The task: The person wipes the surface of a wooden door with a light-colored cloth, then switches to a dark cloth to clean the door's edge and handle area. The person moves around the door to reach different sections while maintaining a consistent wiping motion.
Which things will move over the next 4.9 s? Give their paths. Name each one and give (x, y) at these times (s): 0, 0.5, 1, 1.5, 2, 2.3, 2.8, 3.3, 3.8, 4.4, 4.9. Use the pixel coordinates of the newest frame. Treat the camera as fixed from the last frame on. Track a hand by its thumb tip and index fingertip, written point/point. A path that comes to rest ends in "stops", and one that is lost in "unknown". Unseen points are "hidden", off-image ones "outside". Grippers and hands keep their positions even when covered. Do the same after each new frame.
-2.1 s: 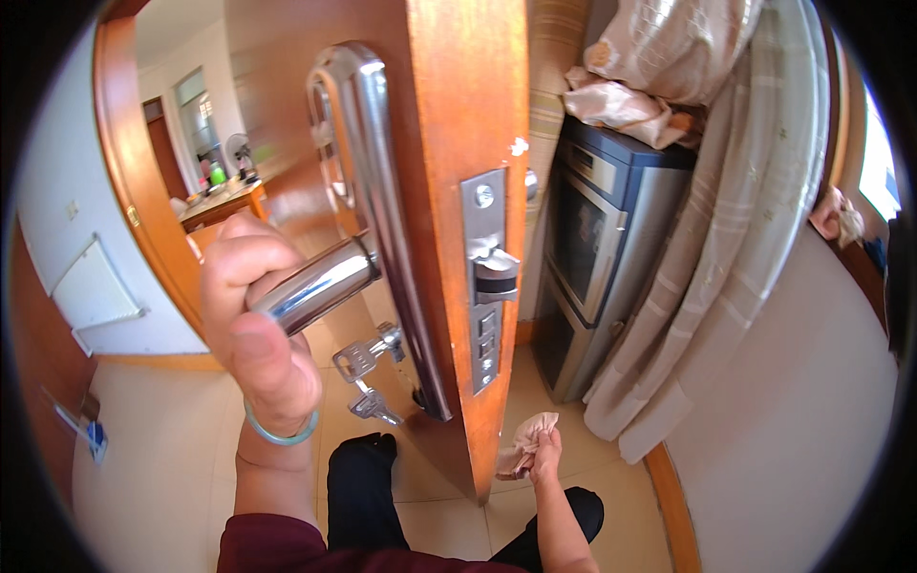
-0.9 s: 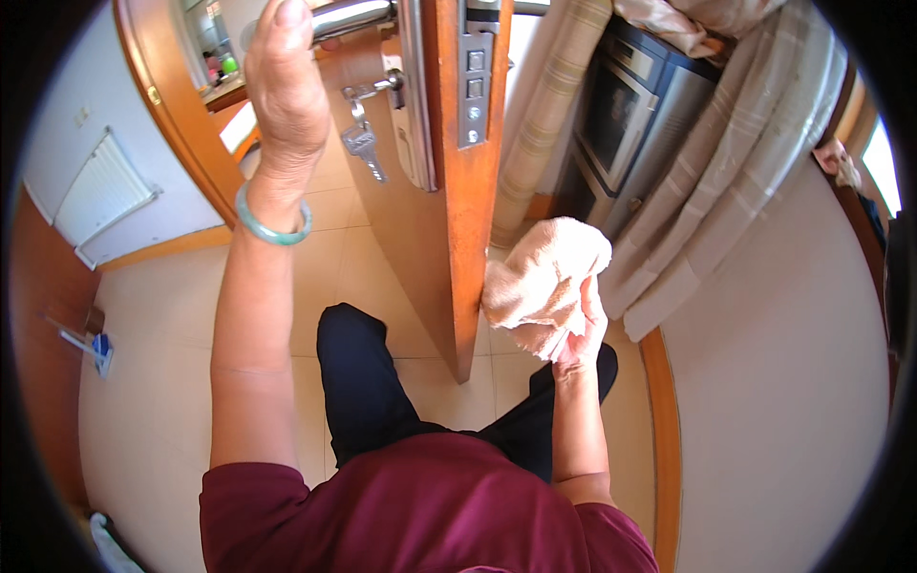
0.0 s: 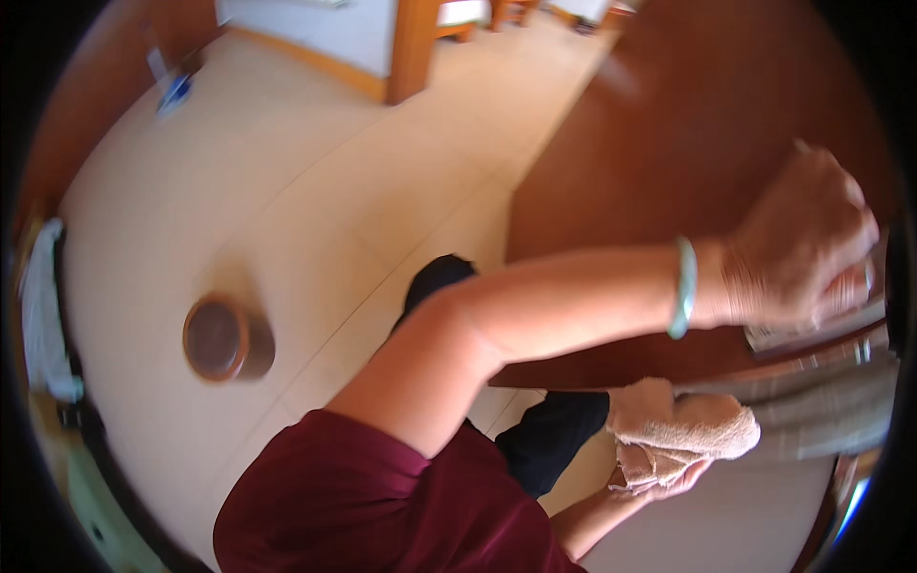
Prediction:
wooden door with metal handle: (688, 186) (717, 208) (717, 208) (717, 208) (717, 208) (717, 208) (729, 204) (737, 261) (751, 245) (755, 290) (755, 290)
light pink cloth: (673, 433) (663, 385) (660, 387) (573, 416) (574, 404) (608, 404) (650, 457) (667, 433) (639, 448) (532, 379) (672, 326)
dark navy cloth: hidden hidden hidden hidden hidden hidden hidden hidden (829, 503) (729, 398) (745, 376)
left hand: (842, 277)/(844, 222) (372, 313)/(367, 294) (358, 301)/(357, 289) (542, 436)/(586, 380) (569, 388)/(578, 376) (606, 403)/(612, 386) (665, 422)/(662, 415) (665, 420)/(674, 409) (642, 429)/(648, 418) (534, 349)/(564, 339) (668, 300)/(712, 258)
right hand: (702, 451)/(706, 417) (691, 351)/(727, 352) (674, 380)/(714, 374) (569, 423)/(607, 383) (602, 401)/(632, 374) (646, 409)/(680, 395) unknown

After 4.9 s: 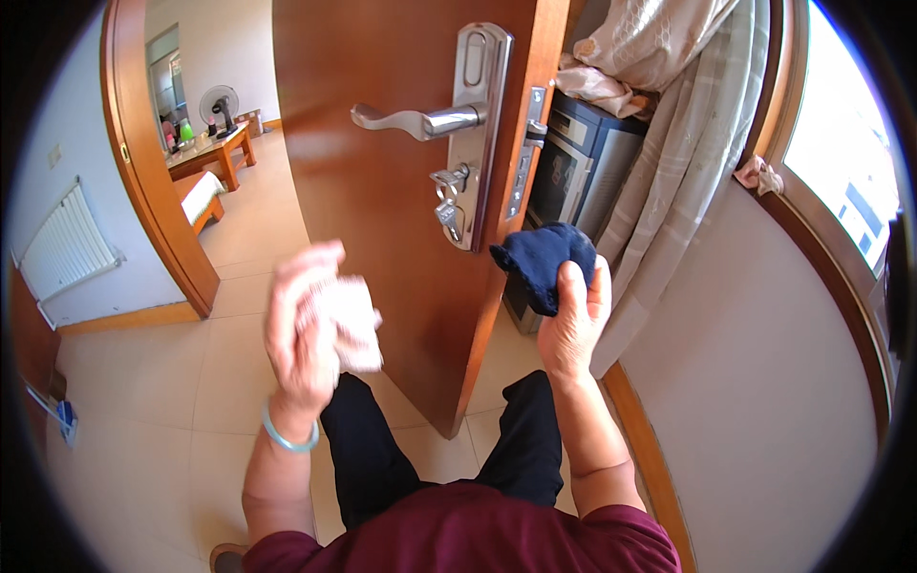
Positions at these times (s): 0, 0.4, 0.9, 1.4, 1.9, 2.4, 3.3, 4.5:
wooden door with metal handle: (415, 229) (441, 253) (463, 254) (457, 264) (458, 275) (441, 285) (442, 270) (451, 262)
light pink cloth: (345, 325) (373, 169) (388, 173) (386, 174) (381, 185) (362, 193) (366, 193) (355, 195)
dark navy cloth: (546, 264) (524, 233) (522, 254) (544, 281) (542, 323) (571, 281) (467, 272) (467, 328)
left hand: (326, 317)/(328, 268) (372, 102)/(402, 98) (357, 121)/(382, 103) (355, 125)/(379, 101) (346, 122)/(369, 104) (323, 127)/(353, 111) (327, 137)/(353, 103) (308, 135)/(327, 117)
right hand: (566, 267)/(570, 248) (525, 244)/(555, 220) (510, 269)/(539, 230) (545, 282)/(538, 258) (540, 298)/(536, 296) (566, 294)/(587, 290) (435, 302)/(519, 249) (469, 324)/(464, 293)

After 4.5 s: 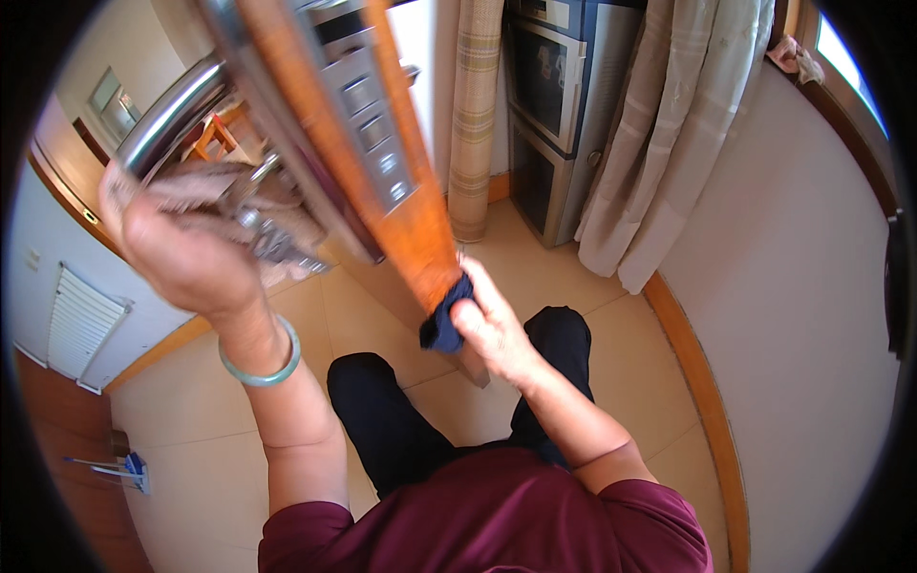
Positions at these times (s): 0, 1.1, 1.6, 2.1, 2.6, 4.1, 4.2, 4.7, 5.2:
wooden door with metal handle: (394, 244) (293, 314) (314, 263) (332, 249) (339, 264) (347, 278) (342, 283) (331, 301) (348, 306)
light pink cloth: (229, 208) (157, 279) (172, 245) (201, 223) (187, 238) (188, 239) (178, 243) (168, 256) (190, 241)
dark navy cloth: (447, 318) (353, 351) (357, 318) (392, 255) (389, 314) (388, 333) (371, 348) (406, 349) (427, 312)
left hand: (127, 188)/(159, 134) (130, 246)/(114, 221) (146, 212)/(132, 184) (122, 218)/(143, 157) (111, 238)/(124, 179) (117, 232)/(137, 181) (119, 239)/(124, 196) (125, 253)/(124, 221) (115, 231)/(141, 163)
right hand: (453, 307)/(447, 255) (360, 332)/(379, 303) (351, 297)/(402, 219) (378, 244)/(440, 161) (376, 301)/(417, 211) (388, 349)/(421, 281) (375, 380)/(410, 292) (401, 360)/(420, 311) (430, 311)/(437, 262)

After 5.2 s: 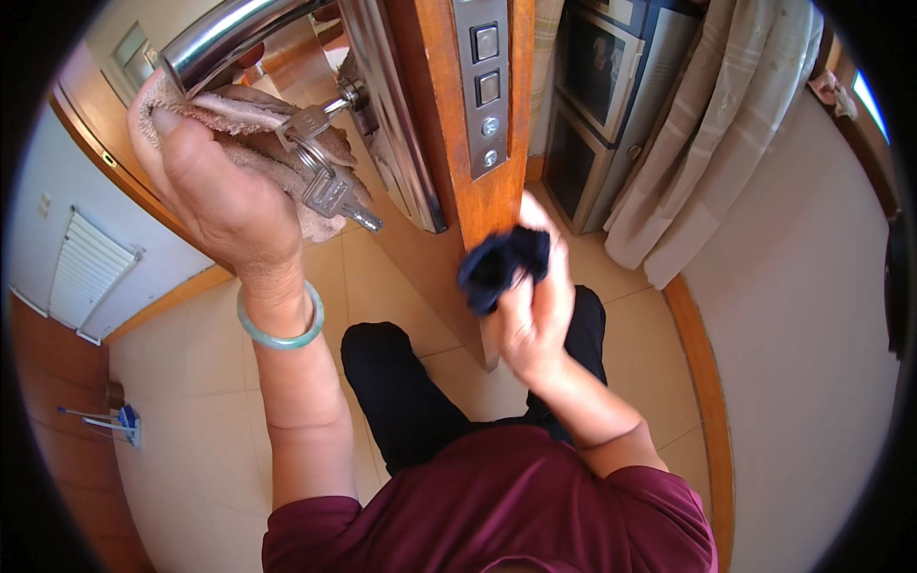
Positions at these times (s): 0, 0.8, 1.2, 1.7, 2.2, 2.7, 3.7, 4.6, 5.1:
wooden door with metal handle: (437, 244) (446, 218) (471, 220) (481, 206) (450, 172) (401, 164) (437, 176) (459, 230) (464, 203)
light pink cloth: (258, 150) (277, 149) (288, 130) (320, 124) (289, 121) (263, 139) (282, 128) (298, 142) (330, 139)
dark navy cloth: (502, 266) (495, 299) (508, 309) (527, 252) (539, 184) (478, 226) (504, 217) (505, 313) (507, 291)
left hand: (167, 121)/(212, 56) (167, 109)/(228, 54) (202, 84)/(238, 18) (223, 71)/(249, 28) (206, 93)/(236, 39) (167, 132)/(197, 75) (200, 105)/(224, 53) (190, 84)/(249, 34) (264, 45)/(264, 47)
right hand: (504, 266)/(519, 216) (494, 288)/(512, 245) (509, 297)/(528, 250) (531, 247)/(553, 196) (577, 159)/(566, 108) (485, 218)/(511, 137) (521, 202)/(540, 119) (506, 316)/(521, 278) (507, 301)/(530, 251)

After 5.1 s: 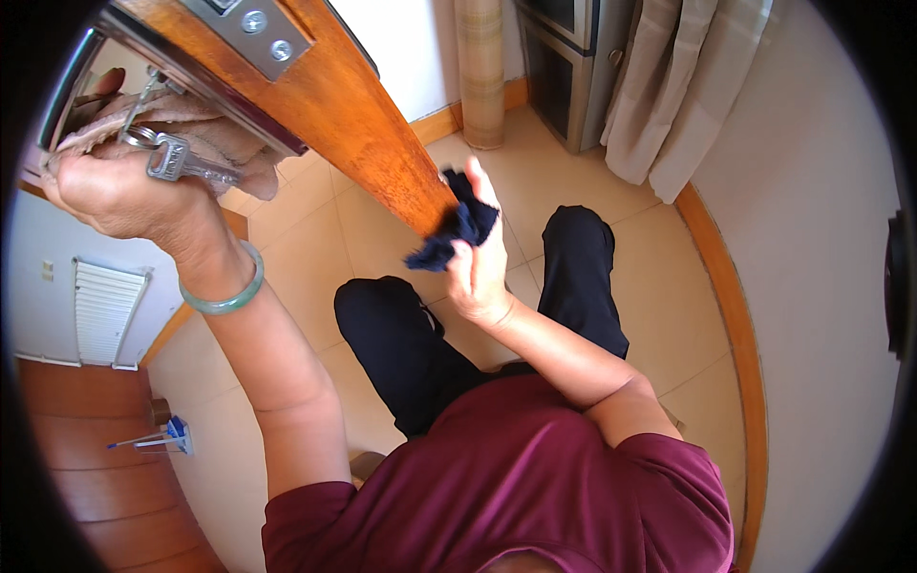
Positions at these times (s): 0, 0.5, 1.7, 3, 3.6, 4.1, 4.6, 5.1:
wooden door with metal handle: (351, 143) (331, 176) (420, 135) (447, 117) (399, 129) (353, 157) (389, 151) (413, 147)
light pink cloth: (193, 136) (167, 167) (234, 98) (285, 64) (244, 85) (203, 93) (241, 105) (270, 116)
dark navy cloth: (456, 225) (454, 251) (502, 245) (525, 245) (522, 156) (398, 46) (446, 141) (503, 248)
left hand: (105, 104)/(116, 98) (74, 157)/(103, 135) (118, 65)/(133, 39) outside (148, 44)/(144, 15) (117, 84)/(122, 45) unknown
right hand: (455, 236)/(477, 175) (459, 258)/(471, 216) (506, 241)/(508, 224) (533, 234)/(531, 233) (545, 144)/(526, 105) (405, 15)/(415, 32) (454, 133)/(451, 92) (510, 244)/(508, 223)

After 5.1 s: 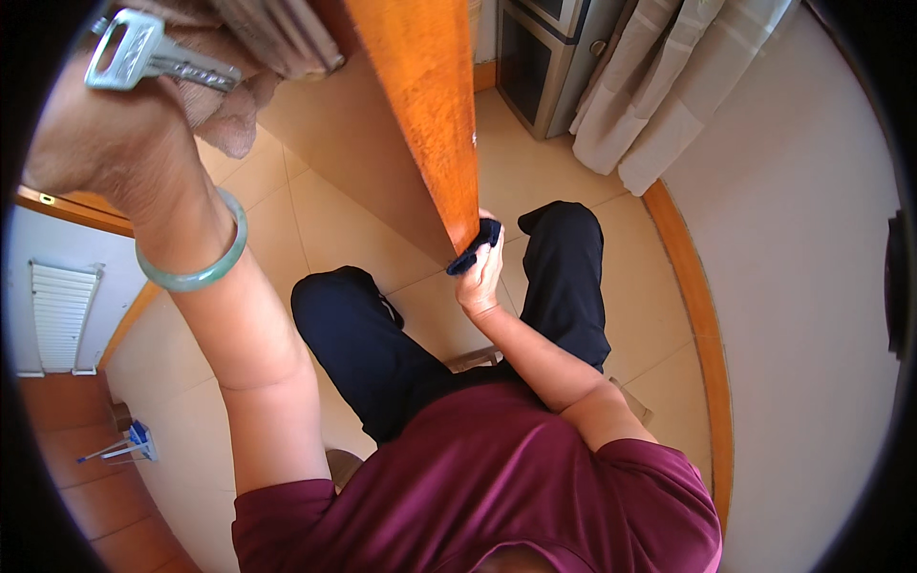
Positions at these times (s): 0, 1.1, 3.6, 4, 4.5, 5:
wooden door with metal handle: (394, 136) (428, 101) hidden (398, 40) (432, 91) (373, 115)
light pink cloth: (215, 93) (243, 45) hidden (247, 8) (221, 35) (178, 48)
dark navy cloth: (474, 245) (476, 252) (488, 236) (486, 237) (536, 221) (592, 200)
right hand: (483, 241)/(479, 218) (488, 240)/(487, 243) (494, 237)/(491, 233) (490, 236)/(489, 235) (544, 201)/(536, 180) (643, 170)/(609, 131)

